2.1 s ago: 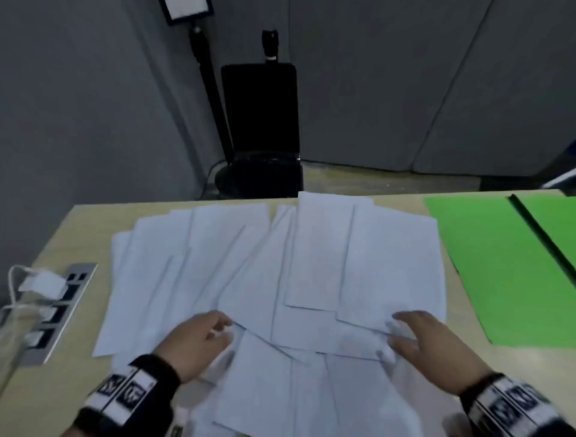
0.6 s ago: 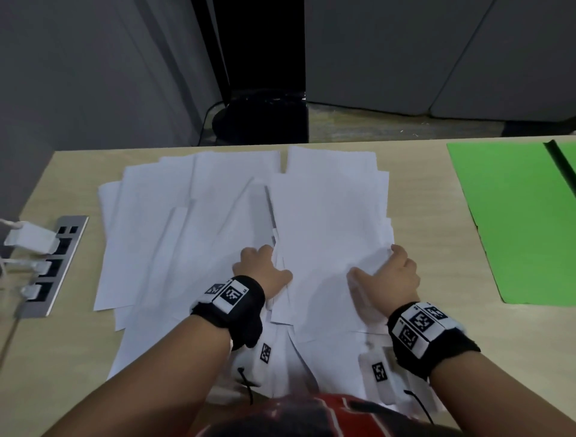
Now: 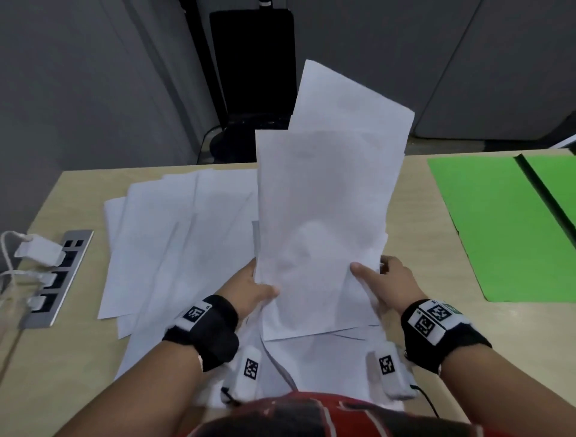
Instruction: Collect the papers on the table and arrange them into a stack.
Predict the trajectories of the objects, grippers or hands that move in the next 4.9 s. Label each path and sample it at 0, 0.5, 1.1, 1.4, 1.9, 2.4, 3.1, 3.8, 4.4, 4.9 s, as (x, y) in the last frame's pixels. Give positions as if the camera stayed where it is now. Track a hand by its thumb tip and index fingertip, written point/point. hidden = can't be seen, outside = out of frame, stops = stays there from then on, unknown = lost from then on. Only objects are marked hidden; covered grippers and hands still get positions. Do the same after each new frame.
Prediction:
stack of white papers: (324, 230) (335, 155) (326, 247) (325, 233) (313, 232) (312, 226) (308, 224) (305, 258) (278, 278) (283, 273)
left hand: (281, 292)/(282, 263) (268, 217)/(266, 189) (253, 212)/(249, 190) (284, 252)/(279, 240) (276, 252)/(277, 247) (258, 230)/(265, 238) (267, 267)/(267, 251) (186, 262)/(160, 261) (255, 281)/(236, 269) (254, 273)/(232, 236)
right hand: (350, 264)/(371, 262) (381, 209)/(387, 196) (401, 219)/(407, 188) (358, 239)/(356, 229) (344, 252)/(337, 242) (352, 233)/(344, 228) (339, 273)/(332, 258) (355, 275)/(344, 265) (326, 281)/(315, 275) (323, 277)/(335, 257)

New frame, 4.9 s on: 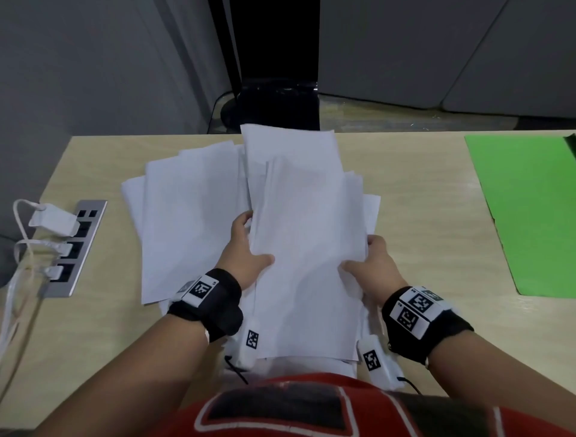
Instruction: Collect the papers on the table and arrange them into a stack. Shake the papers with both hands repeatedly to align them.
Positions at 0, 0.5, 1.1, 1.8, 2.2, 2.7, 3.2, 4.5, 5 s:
stack of white papers: (306, 257) (295, 251) (286, 247) (293, 253) (304, 211) (327, 121) (337, 212) (317, 237) (313, 240)
left hand: (274, 254)/(251, 214) (245, 236)/(243, 226) (181, 234)/(168, 224) (274, 272)/(268, 251) (260, 253)/(260, 238) (262, 183)/(242, 151) (254, 199)/(222, 132) (261, 104)/(262, 119) (262, 104)/(254, 119)
right hand: (347, 262)/(360, 241) (339, 249)/(339, 242) (343, 234)/(339, 228) (319, 248)/(348, 216) (340, 251)/(339, 237) (379, 201)/(391, 166) (421, 203)/(433, 151) (393, 199)/(405, 136) (401, 184)/(433, 185)

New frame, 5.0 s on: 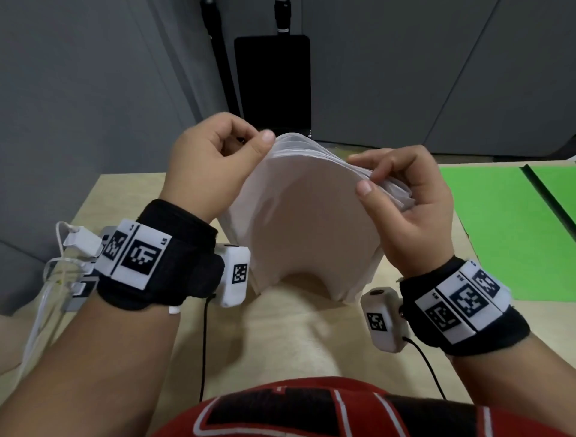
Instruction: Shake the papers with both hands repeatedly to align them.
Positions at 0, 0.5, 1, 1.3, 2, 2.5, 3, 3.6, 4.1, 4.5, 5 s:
stack of white papers: (306, 221) (307, 216) (304, 216) (304, 212) (296, 213) (288, 226) (304, 188) (296, 215) (293, 223) (288, 227) (291, 214)
left hand: (270, 132)/(265, 141) (246, 156)/(241, 131) (263, 209)/(253, 175) (273, 215)/(267, 207) (253, 196)/(259, 195) (215, 220)/(217, 212) (224, 204)/(222, 195) (218, 221)/(218, 212) (227, 227)/(225, 219) (227, 234)/(226, 227) (222, 221)/(224, 212)
right hand: (363, 179)/(380, 176) (358, 187)/(388, 148) (351, 199)/(360, 174) (349, 210)/(339, 197) (353, 203)/(382, 166) (357, 219)/(379, 206) (390, 193)/(406, 180) (365, 211)/(369, 194) (372, 213)/(360, 199) (367, 227)/(351, 213) (374, 211)/(362, 196)

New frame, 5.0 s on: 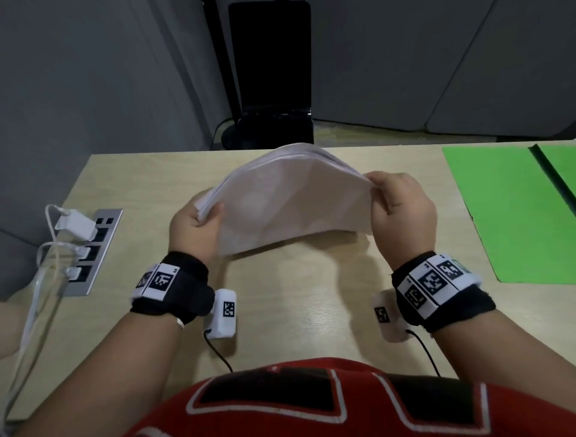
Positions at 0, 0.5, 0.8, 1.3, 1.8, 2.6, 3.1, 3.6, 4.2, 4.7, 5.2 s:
stack of white papers: (292, 196) (291, 197) (290, 212) (316, 184) (310, 183) (309, 184) (316, 186) (312, 186) (311, 177) (313, 173) (316, 186)
left hand: (220, 204)/(222, 194) (222, 212)/(216, 202) (235, 212)/(240, 208) (253, 198)/(246, 192) (254, 173)/(240, 153) (260, 193)/(245, 147) (267, 177)/(266, 152) (280, 193)/(280, 183) (268, 199)/(272, 205) (270, 211)/(271, 217) (275, 229)/(275, 232)
right hand: (381, 194)/(368, 177) (386, 194)/(374, 176) (358, 205)/(367, 162) (358, 178)/(340, 166) (368, 182)/(362, 160) (369, 176)/(361, 184) (373, 163)/(398, 151) (350, 177)/(344, 173) (344, 200)/(341, 207) (348, 216)/(347, 226) (349, 258)/(349, 270)

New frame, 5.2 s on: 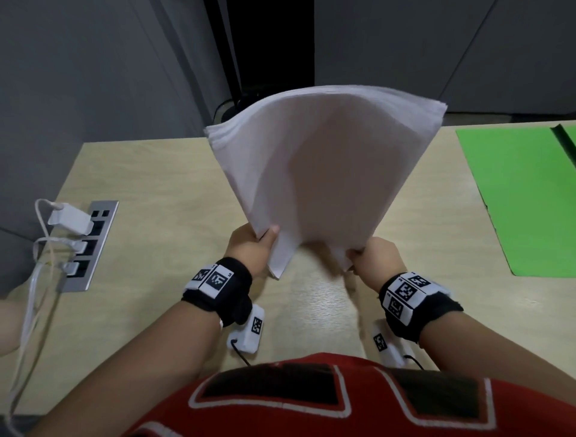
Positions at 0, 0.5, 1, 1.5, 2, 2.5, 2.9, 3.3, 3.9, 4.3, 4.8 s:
stack of white papers: (320, 176) (328, 166) (326, 152) (316, 180) (292, 219) (306, 201) (317, 180) (309, 198) (311, 175) (311, 170) (311, 182)
left hand: (276, 223)/(276, 226) (276, 221)/(270, 218) (274, 175)/(266, 173) (280, 189)/(271, 187) (249, 195)/(291, 163) (221, 216)/(215, 214) (228, 171)/(225, 176) (248, 209)/(246, 190) (244, 208)/(235, 201) (254, 207)/(245, 188) (263, 217)/(245, 181)
right hand: (354, 252)/(354, 264) (358, 210)/(365, 217) (378, 161)/(383, 150) (369, 166)/(377, 144) (355, 180)/(386, 120) (379, 180)/(376, 200) (385, 181)/(381, 191) (364, 210)/(358, 203) (372, 203)/(369, 198) (365, 195)/(373, 178) (368, 203)/(366, 200)

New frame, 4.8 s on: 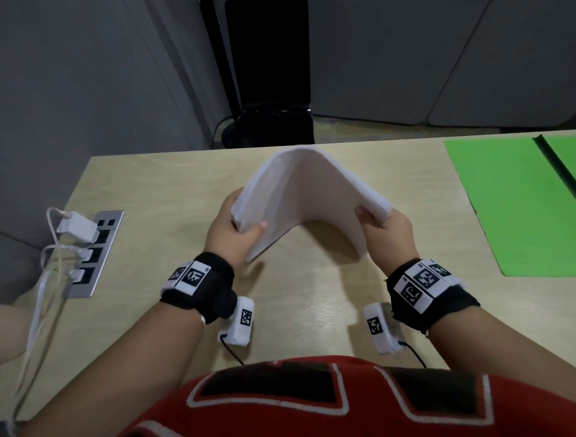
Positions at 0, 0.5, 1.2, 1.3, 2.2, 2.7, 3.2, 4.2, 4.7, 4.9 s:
stack of white papers: (308, 187) (290, 214) (305, 186) (306, 173) (315, 174) (316, 181) stops
left hand: (264, 220)/(247, 187) (288, 192)/(308, 175) (238, 172)/(246, 163) (245, 175)/(252, 167) (272, 213)/(273, 220) (273, 232)/(271, 237) (275, 234)/(276, 241) (268, 153)/(278, 132) (273, 145)/(275, 114) (279, 178)/(277, 174)
right hand: (362, 207)/(360, 204) (350, 208)/(323, 185) (357, 175)/(360, 177) (363, 168)/(363, 178) (350, 210)/(344, 210) (352, 258)/(353, 266) (348, 254)/(353, 267) (368, 160)/(363, 163) (364, 162)/(368, 105) (357, 166)/(352, 158)

